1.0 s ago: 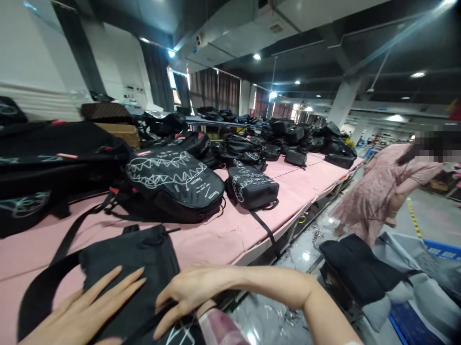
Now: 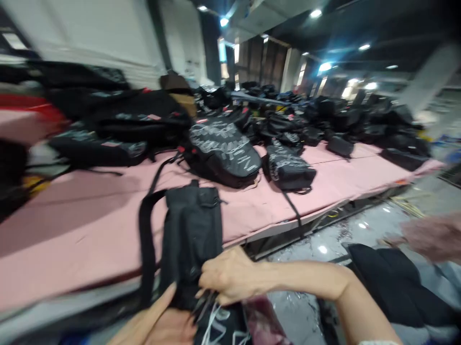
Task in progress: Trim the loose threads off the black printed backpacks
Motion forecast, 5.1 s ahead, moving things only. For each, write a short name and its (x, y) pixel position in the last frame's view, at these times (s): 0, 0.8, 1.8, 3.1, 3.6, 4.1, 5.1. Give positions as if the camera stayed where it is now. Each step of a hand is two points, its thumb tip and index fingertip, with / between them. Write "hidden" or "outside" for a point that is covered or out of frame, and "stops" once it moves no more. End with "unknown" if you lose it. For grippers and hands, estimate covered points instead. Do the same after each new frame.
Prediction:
black backpack with white scribble print: (196, 264) (183, 285) (168, 299) hidden hidden (204, 230) (199, 248)
left hand: (197, 295)/(190, 308) (174, 313)/(177, 324) (156, 272)/(160, 271) unknown
right hand: (205, 296)/(211, 290) (196, 325)/(193, 319) (228, 238)/(221, 234) unknown

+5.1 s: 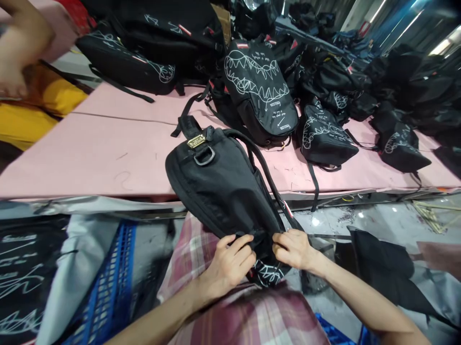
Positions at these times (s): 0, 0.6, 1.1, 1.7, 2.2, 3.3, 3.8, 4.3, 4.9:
black backpack with white scribble print: (230, 196) (250, 207) (242, 146) (236, 140) (229, 140) (199, 154) (179, 142) (148, 132) (187, 161)
small black thread snips: hidden hidden (303, 212) (308, 123) (303, 92) (305, 98) hidden hidden (177, 30)
left hand: (251, 254)/(254, 258) (215, 163)/(208, 159) (240, 162)/(241, 145) (232, 158)/(229, 147) (233, 160)/(230, 152) (257, 119)/(257, 80) (242, 144)/(217, 84) (220, 158)/(208, 132) (206, 205)/(188, 169)
right hand: (276, 245)/(278, 252) (275, 219)/(270, 220) (292, 206)/(294, 213) (286, 112)/(287, 125) (289, 84)/(283, 84) (281, 84)/(285, 104) unknown

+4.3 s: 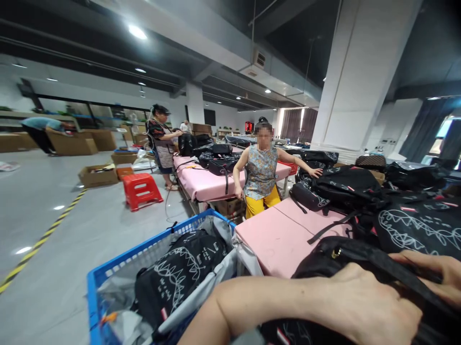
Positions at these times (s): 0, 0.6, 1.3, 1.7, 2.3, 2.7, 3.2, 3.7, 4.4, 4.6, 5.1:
black backpack with white scribble print: (360, 292) outside (393, 342) outside outside outside outside outside outside outside outside
small black thread snips: hidden (397, 242) hidden hidden outside outside outside outside outside outside outside
left hand: outside/(417, 330) outside outside (383, 289)/(388, 283) (423, 334)/outside (373, 292)/outside (348, 334)/(336, 299) (334, 314)/(334, 327) (341, 339)/outside (325, 321)/(321, 326) outside
right hand: (401, 256)/(384, 257) (385, 244)/(400, 262) (321, 230)/(321, 230) unknown

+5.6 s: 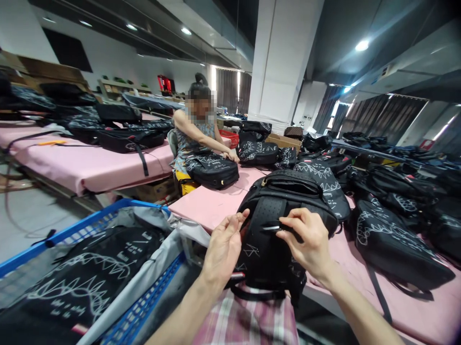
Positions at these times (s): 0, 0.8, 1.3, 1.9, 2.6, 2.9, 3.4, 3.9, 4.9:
black backpack with white scribble print: (279, 235) (278, 239) (284, 239) (282, 239) (300, 240) (281, 272) (279, 267) (277, 262) (274, 263)
small black thread snips: (274, 227) (260, 248) (375, 239) (349, 245) (388, 236) (320, 225) (306, 255) (279, 245) (267, 233)
left hand: (239, 217)/(239, 221) (227, 221)/(232, 234) (269, 234)/(272, 228) (270, 235)/(273, 231) (289, 196)/(294, 204) (281, 211)/(284, 219) (262, 245)/(269, 253) (252, 253)/(252, 262) (248, 243)/(245, 253)
right hand: (280, 228)/(281, 222) (270, 244)/(268, 241) (347, 236)/(348, 233) (335, 237)/(328, 245) (352, 220)/(344, 213) (311, 222)/(311, 227) (297, 253)/(300, 260) (283, 247)/(282, 242) (267, 237)/(265, 233)

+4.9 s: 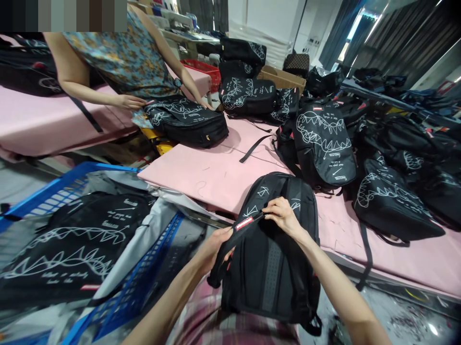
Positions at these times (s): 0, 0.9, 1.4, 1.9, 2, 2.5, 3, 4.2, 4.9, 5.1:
small black thread snips: (264, 212) (261, 217) (258, 223) (255, 228) (255, 228) (270, 221) (272, 219) (277, 225) (268, 214) (267, 214)
left hand: (239, 229)/(236, 240) (241, 230)/(241, 237) (245, 232)/(246, 237) (247, 235)/(249, 239) (247, 236)/(250, 239) (253, 247)/(252, 240) (251, 246)/(252, 238) (259, 247)/(257, 242) (244, 240)/(247, 231) (243, 238)/(247, 229)
right hand: (264, 217)/(261, 211) (262, 221)/(258, 216) (260, 227)/(256, 222) (257, 232)/(253, 227) (256, 234)/(251, 229) (276, 225)/(272, 219) (276, 220)/(274, 220) (281, 228)/(279, 227) (271, 216)/(269, 214) (270, 215)/(268, 213)

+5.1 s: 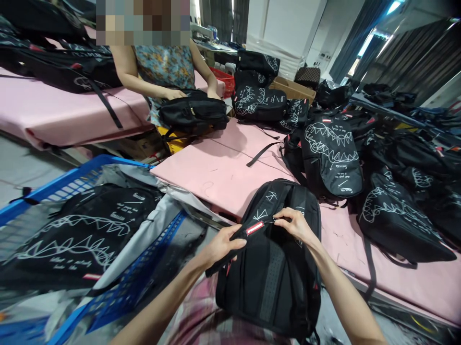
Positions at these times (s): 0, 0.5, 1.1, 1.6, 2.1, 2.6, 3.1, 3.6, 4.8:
small black thread snips: (272, 219) (271, 218) (269, 217) (268, 217) (268, 218) (267, 219) (265, 220) (266, 222) (280, 242)
left hand: (248, 242)/(251, 233) (246, 241)/(250, 235) (246, 241)/(250, 232) (246, 241)/(251, 232) (246, 240)/(251, 231) (247, 241)/(252, 232) (249, 242)/(252, 235) (252, 243)/(253, 237) (269, 248)/(273, 234)
right hand: (275, 221)/(273, 219) (272, 219)/(271, 219) (272, 219)/(271, 218) (269, 220)/(268, 219) (270, 221)/(268, 218) (269, 220)/(267, 218) (267, 221)/(265, 218) (268, 224)/(265, 220) (284, 248)/(283, 243)

